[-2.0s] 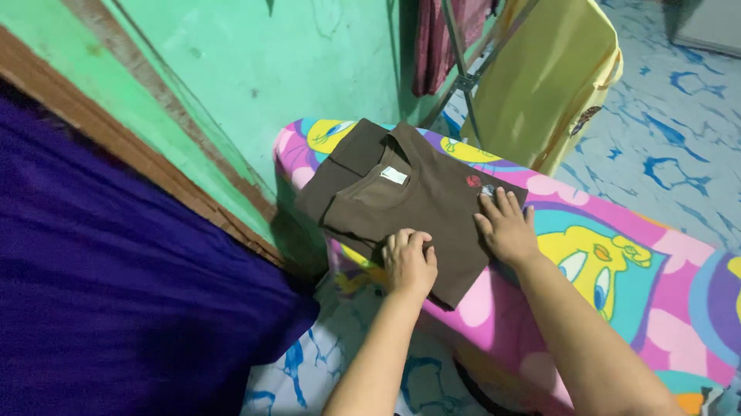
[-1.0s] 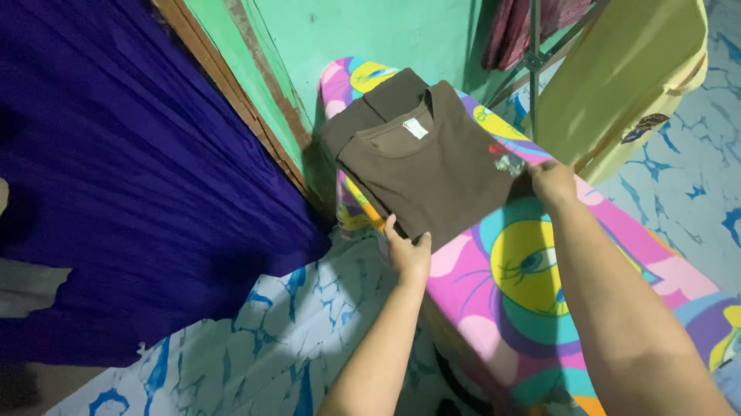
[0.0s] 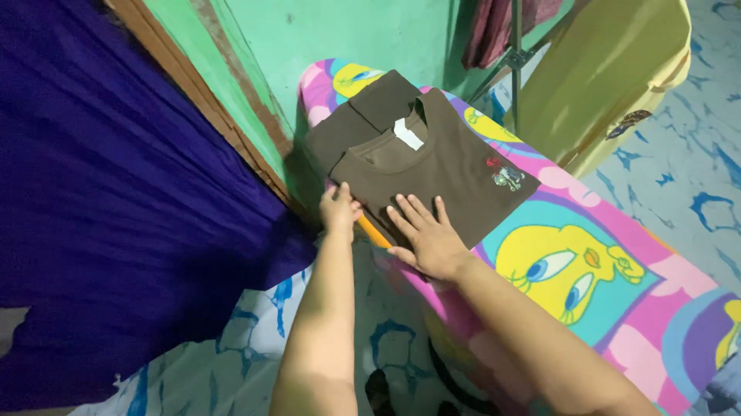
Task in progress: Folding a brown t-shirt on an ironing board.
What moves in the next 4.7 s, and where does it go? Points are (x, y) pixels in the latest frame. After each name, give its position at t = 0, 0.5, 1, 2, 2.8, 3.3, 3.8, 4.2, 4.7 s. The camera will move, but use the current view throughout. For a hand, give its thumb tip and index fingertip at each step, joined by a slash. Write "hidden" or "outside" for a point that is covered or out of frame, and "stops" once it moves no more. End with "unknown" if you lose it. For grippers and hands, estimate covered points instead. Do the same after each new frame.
brown t-shirt: (419, 171) (415, 168) (418, 176) (418, 176) (418, 173) (419, 168) (419, 168) (419, 165) (402, 134)
left hand: (346, 186)/(346, 187) (344, 163)/(332, 159) (453, 165)/(453, 142) (435, 222)/(437, 190) (380, 176)/(377, 171) (410, 210)/(396, 185) (431, 232)/(412, 201) (430, 263)/(426, 235) (377, 172)/(374, 170)
right hand: (392, 253)/(391, 209) (391, 250)/(393, 210) (465, 196)/(483, 172) (468, 200)/(484, 175) (414, 271)/(404, 236) (437, 242)/(435, 213) (486, 204)/(503, 176) (518, 184)/(531, 161) (507, 107)/(506, 94)

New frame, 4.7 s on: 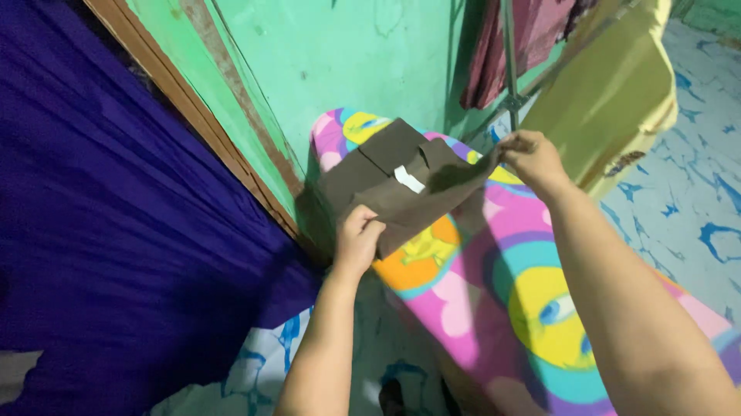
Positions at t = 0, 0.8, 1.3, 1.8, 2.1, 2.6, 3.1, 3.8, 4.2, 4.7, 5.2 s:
brown t-shirt: (403, 188) (386, 171) (384, 173) (382, 170) (403, 189) (402, 197) (395, 192) stops
left hand: (380, 224)/(377, 223) (324, 183)/(327, 187) (326, 188)/(328, 197) (349, 202)/(341, 204) (359, 218)/(349, 221) (352, 218)/(347, 227) (348, 200)/(339, 206) (388, 188)/(373, 170) (381, 176)/(374, 162) (403, 196)/(393, 179) (380, 209)/(357, 195)
right hand: (503, 157)/(501, 145) (419, 119)/(433, 121) (438, 130)/(454, 139) (440, 139)/(448, 146) (474, 188)/(486, 198) (468, 186)/(481, 189) (454, 168)/(467, 174) (409, 177)/(408, 155) (394, 179)/(390, 161) (408, 196)/(408, 175) (430, 193)/(444, 171)

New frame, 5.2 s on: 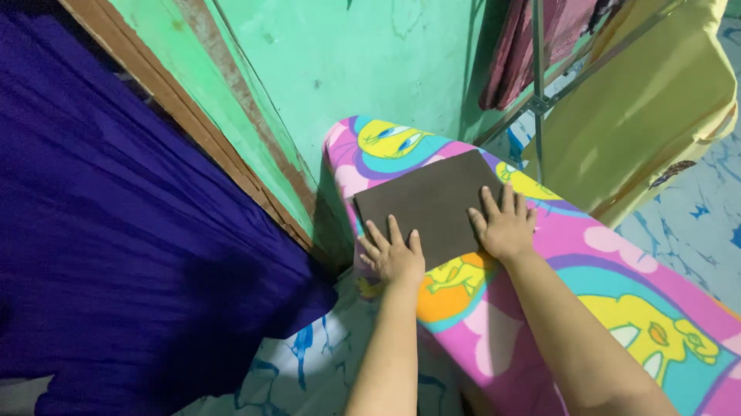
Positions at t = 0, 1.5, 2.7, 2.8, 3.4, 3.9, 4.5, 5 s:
brown t-shirt: (428, 211) (416, 158) (408, 178) (408, 172) (392, 176) (390, 167) stops
left hand: (415, 234)/(389, 217) (356, 146)/(349, 146) (376, 141)/(364, 145) (375, 135)/(366, 138) (372, 109)/(368, 104) (398, 157)/(409, 140) (384, 154)/(394, 135) (382, 155)/(389, 136)
right hand: (470, 214)/(484, 189) (483, 143)/(493, 146) (441, 202)/(476, 194) (442, 205)/(465, 188) (439, 187)/(451, 173) (397, 170)/(419, 157) (384, 174)/(409, 163) (413, 197)/(431, 184)

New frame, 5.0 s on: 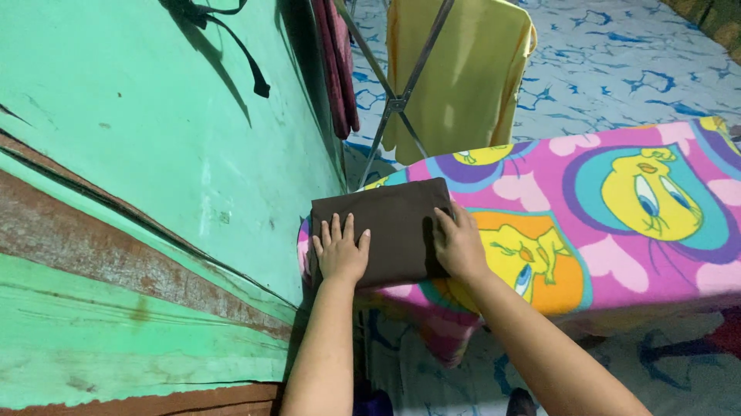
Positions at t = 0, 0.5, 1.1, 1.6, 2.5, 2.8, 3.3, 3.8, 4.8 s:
left hand: (368, 232)/(349, 213) (447, 217)/(455, 203) (441, 233)/(452, 227) (439, 229)/(451, 220) (444, 227)/(450, 217) (448, 228)/(443, 214) (452, 208)/(456, 206) (442, 194)/(432, 178) (448, 220)/(442, 198)
right hand: (435, 232)/(436, 209) (478, 244)/(479, 239) (466, 255)/(475, 246) (456, 253)/(463, 239) (466, 232)/(474, 220) (466, 227)/(471, 225) (450, 237)/(456, 229) (458, 228)/(463, 225) (459, 243)/(468, 219)

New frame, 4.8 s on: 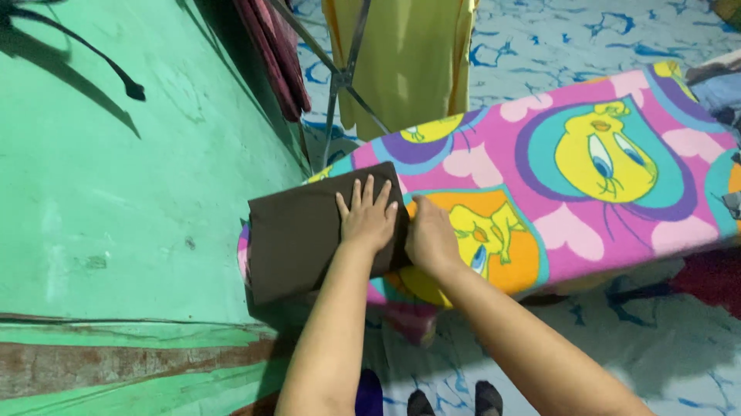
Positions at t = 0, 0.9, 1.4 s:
brown t-shirt: (325, 233) (310, 235) (310, 235)
left hand: (392, 204)/(386, 180) (300, 215)/(280, 200) (305, 217)/(285, 196)
right hand: (405, 228)/(414, 201) (348, 209)/(355, 178) (381, 218)/(382, 184)

